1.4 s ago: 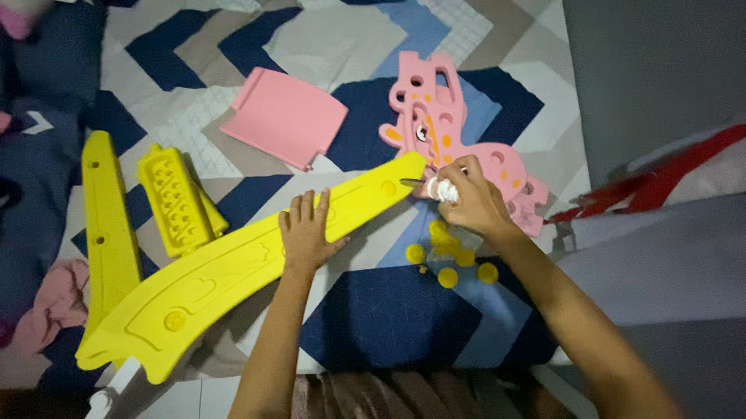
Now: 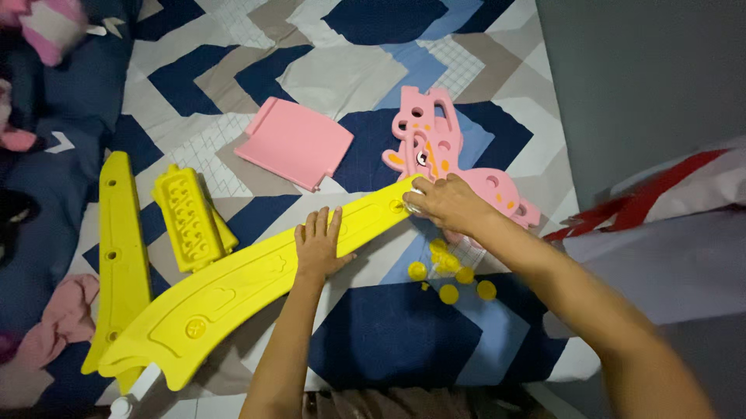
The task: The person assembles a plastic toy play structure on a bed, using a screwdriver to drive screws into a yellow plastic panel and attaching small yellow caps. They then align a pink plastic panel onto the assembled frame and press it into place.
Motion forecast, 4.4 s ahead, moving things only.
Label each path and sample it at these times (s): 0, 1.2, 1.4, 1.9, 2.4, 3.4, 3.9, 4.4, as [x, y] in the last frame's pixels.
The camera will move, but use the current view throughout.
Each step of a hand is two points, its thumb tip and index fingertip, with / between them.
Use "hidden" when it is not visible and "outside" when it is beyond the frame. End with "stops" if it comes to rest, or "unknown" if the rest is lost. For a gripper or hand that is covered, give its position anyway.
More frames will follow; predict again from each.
right hand: [420, 214]/[407, 199] [417, 221]/[407, 204] [418, 210]/[415, 194] [411, 214]/[410, 196] [410, 210]/[412, 190] [411, 213]/[411, 194] [409, 209]/[419, 188] [421, 204]/[420, 187]

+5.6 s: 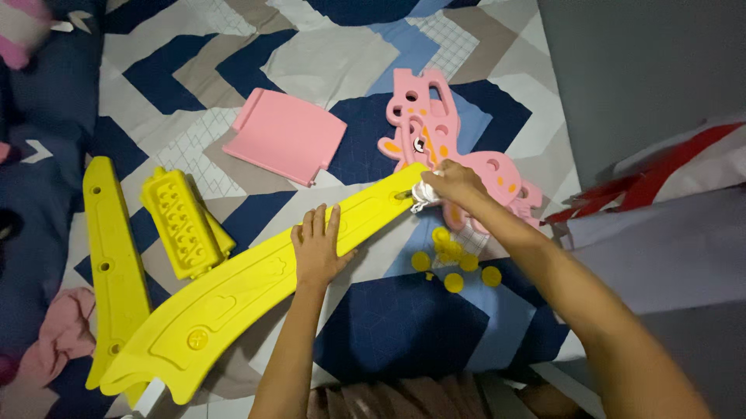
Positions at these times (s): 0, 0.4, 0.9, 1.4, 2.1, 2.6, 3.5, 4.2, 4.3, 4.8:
screwdriver with white wrapped handle: [424, 194] [423, 194] [417, 191] [422, 189] [413, 195] [422, 188] [414, 187] [406, 188] [409, 189] [419, 193]
right hand: [421, 175]/[435, 170] [424, 207]/[421, 192] [414, 199]/[420, 179] [418, 205]/[420, 184] [414, 206]/[411, 190] [419, 178]/[431, 169] [423, 199]/[412, 196] [401, 198]/[407, 173] [406, 181]/[420, 168] [417, 203]/[417, 187]

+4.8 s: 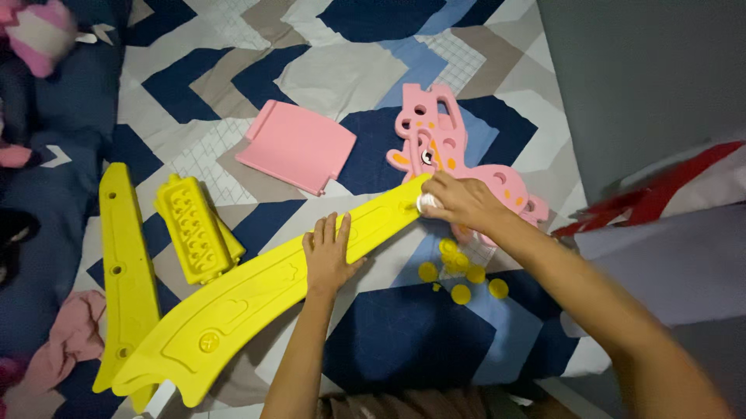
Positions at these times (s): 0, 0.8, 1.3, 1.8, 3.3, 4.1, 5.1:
white curved slide panel: [160, 398] [157, 400] [158, 397] [157, 398] [157, 405] outside outside
right hand: [426, 214]/[426, 198] [414, 209]/[416, 188] [425, 188]/[435, 179] [425, 222]/[420, 207] [422, 214]/[420, 199] [419, 196]/[429, 181] [423, 221]/[431, 193]

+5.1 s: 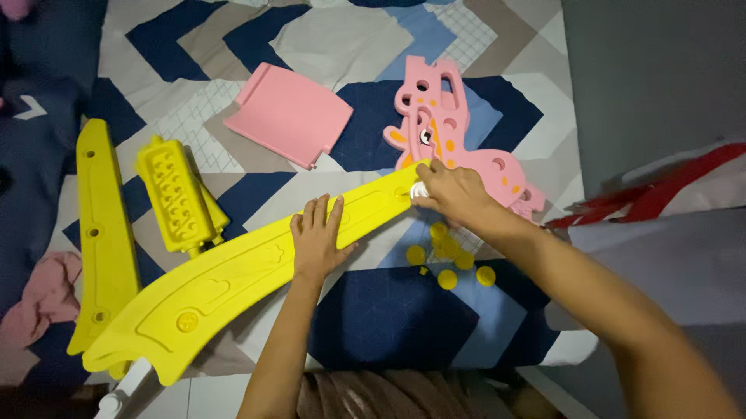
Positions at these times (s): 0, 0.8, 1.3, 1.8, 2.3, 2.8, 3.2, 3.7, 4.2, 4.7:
screwdriver with white wrapped handle: [420, 191] [434, 201] [425, 203] [429, 196] [426, 197] [412, 178] [426, 189] [412, 255] [391, 276] [391, 276]
long curved yellow side panel: [252, 263] [265, 261] [253, 258] [253, 264] [253, 266] [258, 262] [256, 261] [245, 250] [267, 253] [311, 247]
white curved slide panel: [126, 386] [150, 376] [141, 366] [133, 380] [132, 386] [140, 380] [141, 378] [101, 380] [113, 403] [197, 360]
left hand: [356, 246]/[340, 197] [362, 253]/[346, 203] [354, 250]/[339, 199] [354, 250]/[339, 201] [354, 252]/[339, 202] [357, 249]/[342, 200] [356, 251]/[342, 201] [321, 249]/[279, 196] [288, 248]/[251, 223] [225, 305]/[198, 294]
right hand: [414, 204]/[425, 175] [444, 183]/[461, 191] [421, 211]/[429, 192] [445, 207]/[422, 200] [437, 205]/[418, 201] [406, 185]/[420, 165] [421, 193]/[437, 175] [406, 259]/[417, 242] [389, 243]/[391, 229] [284, 280]/[247, 238]

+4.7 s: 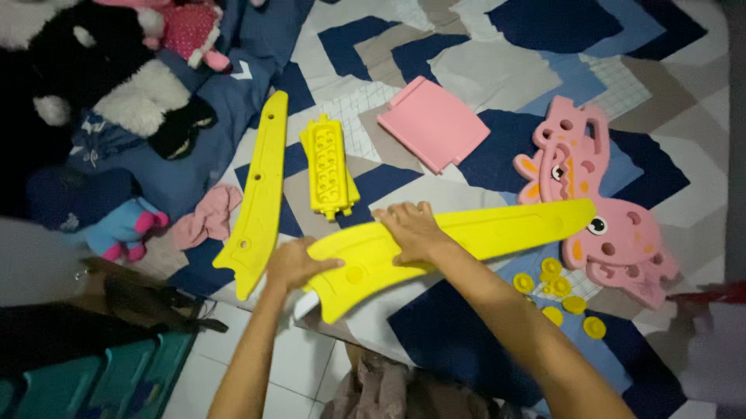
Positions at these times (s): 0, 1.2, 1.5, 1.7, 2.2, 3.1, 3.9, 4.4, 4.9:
long curved yellow side panel: [429, 240] [424, 253] [425, 265] [429, 277] [434, 265] [432, 244] [421, 248] [419, 246] [428, 233]
white curved slide panel: [307, 305] [356, 204] [381, 207] [400, 217] [383, 203] [380, 201] [411, 230] [405, 223] [402, 219]
left hand: [342, 267]/[317, 251] [370, 288]/[366, 265] [315, 223]/[283, 201] [300, 227]/[260, 234] [292, 203]/[284, 207] [336, 237]/[328, 231] [296, 287]/[307, 266] [285, 301]/[303, 272] [427, 213]/[404, 185]
right hand: [397, 262]/[378, 214] [420, 268]/[420, 244] [426, 276]/[421, 254] [433, 281]/[424, 261] [445, 279]/[440, 253] [454, 182]/[453, 190] [432, 220]/[457, 206] [402, 225]/[423, 206] [450, 218]/[457, 215]

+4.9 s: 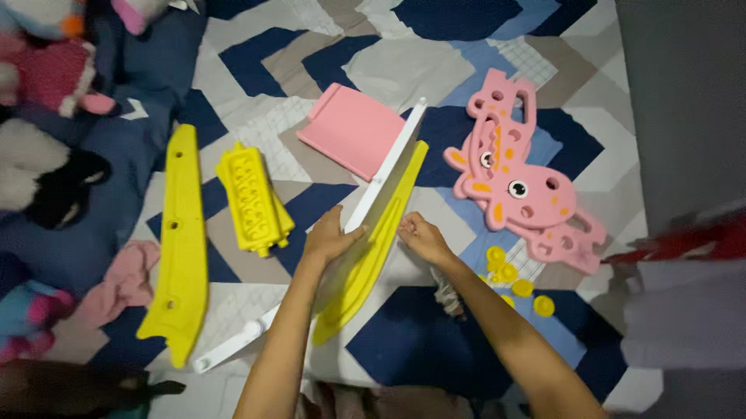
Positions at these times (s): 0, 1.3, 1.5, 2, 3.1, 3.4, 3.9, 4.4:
long curved yellow side panel: [373, 248] [377, 221] [381, 223] [390, 213] [384, 225] [380, 230] [388, 209] [392, 202]
white curved slide panel: [344, 239] [377, 208] [379, 206] [376, 206] [380, 194] [366, 214] [371, 200] [382, 189]
pink rectangular plastic panel: [352, 130] [352, 137] [347, 128] [362, 67] [491, 80] [488, 90] [464, 104] [441, 100]
left hand: [367, 228]/[340, 202] [344, 165]/[341, 177] [336, 151]/[334, 153] [340, 115]/[329, 104] [391, 192]/[379, 162] [376, 205]/[368, 184] [404, 167]/[383, 142] [433, 115]/[423, 124]
right hand: [392, 227]/[399, 222] [393, 164]/[394, 146] [395, 159]/[397, 143] [413, 97]/[415, 94] [516, 67]/[529, 66] [523, 65]/[542, 67] [459, 91]/[483, 82] [410, 139]/[425, 126]

